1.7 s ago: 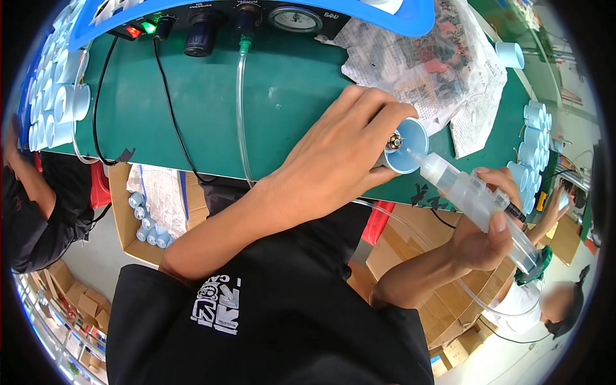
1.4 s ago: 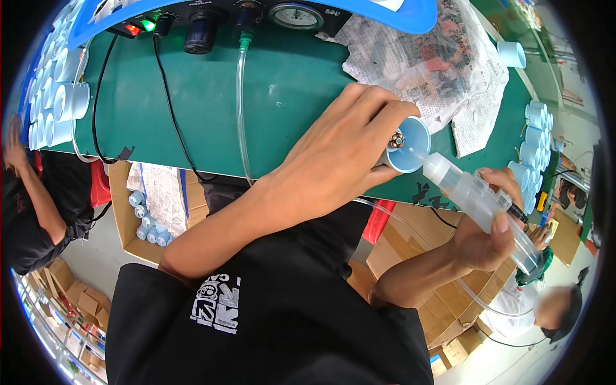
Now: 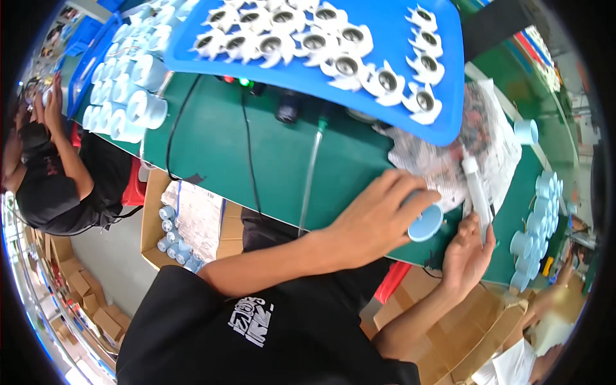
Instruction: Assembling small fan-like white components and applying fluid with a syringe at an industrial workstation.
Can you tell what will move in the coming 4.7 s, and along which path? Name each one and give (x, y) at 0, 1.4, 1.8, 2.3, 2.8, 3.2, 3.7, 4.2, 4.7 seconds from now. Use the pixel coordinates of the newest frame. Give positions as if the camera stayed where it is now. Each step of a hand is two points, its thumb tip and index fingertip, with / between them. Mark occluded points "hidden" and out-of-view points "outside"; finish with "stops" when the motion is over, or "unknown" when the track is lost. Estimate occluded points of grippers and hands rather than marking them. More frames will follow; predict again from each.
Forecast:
light blue fan housing: (422, 218) (413, 210) (398, 220) (413, 214) (413, 215) (419, 213) (424, 206) (89, 29) hidden
white fan impeller: (423, 17) outside (417, 167) (416, 214) (416, 216) (418, 212) (421, 208) (89, 26) hidden
left hand: (410, 233)/(437, 197) (408, 229)/(423, 191) (405, 233)/(416, 194) (403, 230)/(424, 192) (400, 229)/(426, 192) (407, 229)/(431, 189) (419, 232)/(427, 199) (103, 22)/(78, 19) (106, 59)/(104, 56)
right hand: (493, 226)/(477, 212) (419, 21)/(419, 14) (419, 208)/(424, 203) (427, 215)/(432, 208) (415, 223)/(423, 211) (498, 243)/(463, 271) (478, 210)/(461, 237) (482, 209)/(464, 234) (466, 217)/(447, 237)

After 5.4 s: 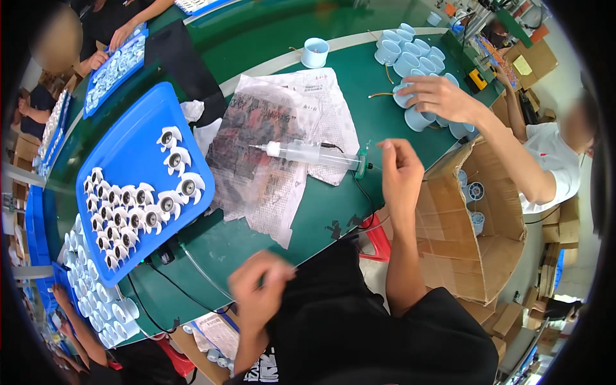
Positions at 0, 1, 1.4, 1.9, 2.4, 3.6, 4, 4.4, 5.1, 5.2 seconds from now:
clear dispensing syringe: (310, 155) (310, 155) (294, 171) (338, 167) (341, 221) (342, 218) (349, 214) (345, 217) (383, 161) (357, 156)
light blue fan housing: (419, 118) (331, 121) (389, 170) (295, 229) (317, 219) (330, 211) (332, 210) (330, 213) (331, 211) (334, 208)
left hand: (281, 264)/(284, 270) (342, 139)/(305, 119) (388, 208)/(363, 162) (300, 243)/(279, 212) (304, 241)/(277, 211) (303, 243)/(278, 214) (305, 243)/(278, 212) (302, 242)/(277, 214) (307, 242)/(280, 211) (309, 241)/(281, 211)
right hand: (385, 144)/(382, 148) (348, 176)/(329, 164) (358, 178)/(342, 158) (370, 165)/(345, 140) (365, 223)/(345, 190) (364, 217)/(346, 192) (367, 216)/(350, 184) (364, 219)/(346, 190) (407, 156)/(386, 150) (376, 152)/(370, 165)

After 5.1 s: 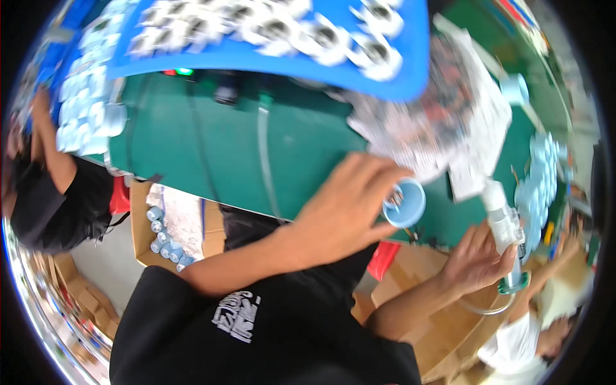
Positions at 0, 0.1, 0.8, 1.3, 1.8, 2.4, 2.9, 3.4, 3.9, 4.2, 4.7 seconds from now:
clear dispensing syringe: (503, 229) (490, 200) (473, 167) stops
light blue fan housing: (402, 202) (404, 204) (403, 200) (392, 201) (399, 195) (399, 201) (401, 198) (402, 200) (412, 205) (116, 22) hidden
white fan impeller: (381, 15) (381, 15) (369, 10) (351, 12) (395, 219) (398, 200) (399, 198) (399, 198) (408, 206) (128, 14) hidden
left hand: (390, 221)/(408, 173) (395, 223)/(411, 175) (395, 222)/(409, 175) (386, 220)/(398, 175) (379, 214)/(410, 168) (382, 218)/(408, 171) (389, 219)/(411, 171) (390, 217)/(411, 173) (407, 232)/(414, 207) (160, 32)/(88, 7) (110, 11)/(104, 6)
right hand: (518, 246)/(505, 220) (499, 213)/(486, 216) (384, 35)/(373, 19) (374, 62)/(377, 48) (398, 239)/(389, 240) (421, 205)/(421, 208) (416, 206)/(422, 203) (465, 219)/(452, 251) (469, 211)/(440, 225) (476, 193)/(446, 215) (440, 187)/(421, 200)

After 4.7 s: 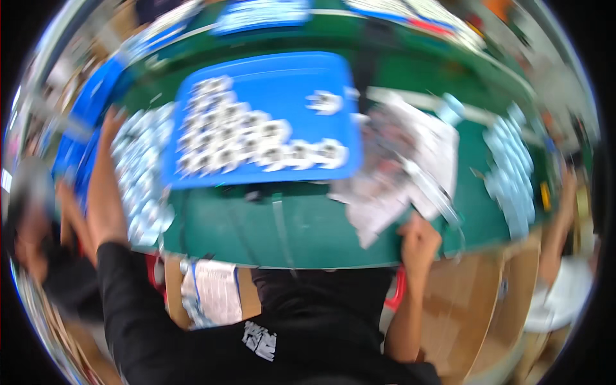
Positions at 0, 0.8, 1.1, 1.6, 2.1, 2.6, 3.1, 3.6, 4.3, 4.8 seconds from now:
clear dispensing syringe: (430, 191) (430, 191) (430, 191) (430, 191) (443, 229) (444, 201) (446, 258) stops
light blue fan housing: hidden (471, 178) (437, 191) (459, 198) (472, 218) (384, 236) stops
left hand: (127, 110)/(120, 103) (118, 116)/(124, 102) (397, 241)/(420, 189) (453, 212)/(445, 172) (462, 236)/(460, 202) (379, 257)/(383, 216) (383, 252)/(387, 217) (380, 253)/(389, 218) unknown
right hand: (415, 218)/(406, 233) (460, 187)/(466, 186) (415, 214)/(425, 207) (441, 237)/(447, 219) (436, 223)/(444, 209) (464, 216)/(454, 181) (449, 269)/(446, 233) unknown

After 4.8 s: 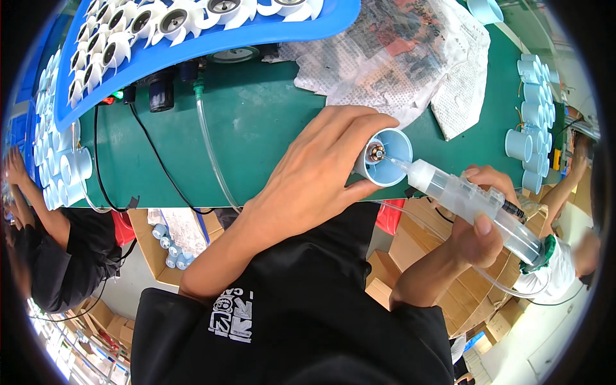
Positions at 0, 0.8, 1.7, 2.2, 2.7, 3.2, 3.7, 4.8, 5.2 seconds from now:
clear dispensing syringe: (474, 207) (442, 95) stops
light blue fan housing: (386, 157) (389, 160) (376, 167) (377, 156) (379, 161) (378, 157) (379, 161) (32, 105) (34, 156)
white fan impeller: outside outside (364, 104) (383, 183) (380, 162) (380, 157) (378, 161) hidden hidden
left hand: (375, 181)/(391, 125) (387, 187)/(396, 132) (367, 186)/(379, 136) (358, 184)/(386, 126) (365, 183)/(389, 128) (371, 182)/(389, 128) (372, 184)/(388, 129) unknown
right hand: (481, 226)/(475, 169) (480, 106)/(453, 90) (393, 144)/(386, 144) (390, 206)/(402, 199) (409, 165)/(408, 164) (410, 147)/(411, 151) (416, 151)/(420, 138) (457, 146)/(422, 170) (427, 135)/(413, 154)

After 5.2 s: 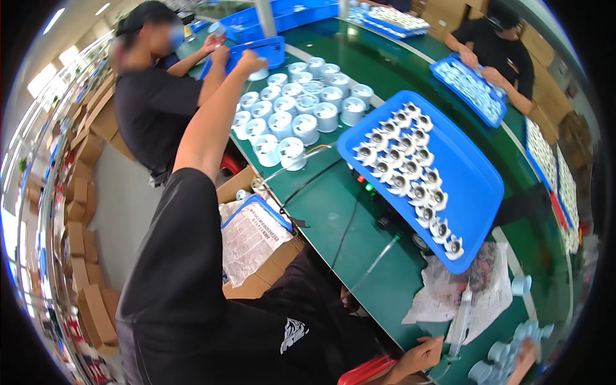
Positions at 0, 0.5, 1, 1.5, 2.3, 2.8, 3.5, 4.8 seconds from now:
clear dispensing syringe: (460, 322) (460, 322) (460, 322) (463, 324) (468, 328) (482, 338) (440, 381) (441, 381)
light blue fan housing: (481, 372) (481, 372) (466, 348) (477, 313) (465, 297) (413, 288) (422, 334) hidden
left hand: (269, 65)/(252, 53) (252, 28)/(252, 28) (425, 344)/(465, 322) (468, 327)/(482, 309) (456, 321)/(487, 295) (406, 301)/(431, 281) (405, 341)/(437, 325) unknown
right hand: (440, 337)/(423, 344) (471, 363)/(468, 363) (455, 348)/(453, 351) (442, 340)/(446, 325) (474, 332)/(484, 316) (484, 352)/(499, 331) (445, 376)/(451, 364) (447, 374)/(452, 364)

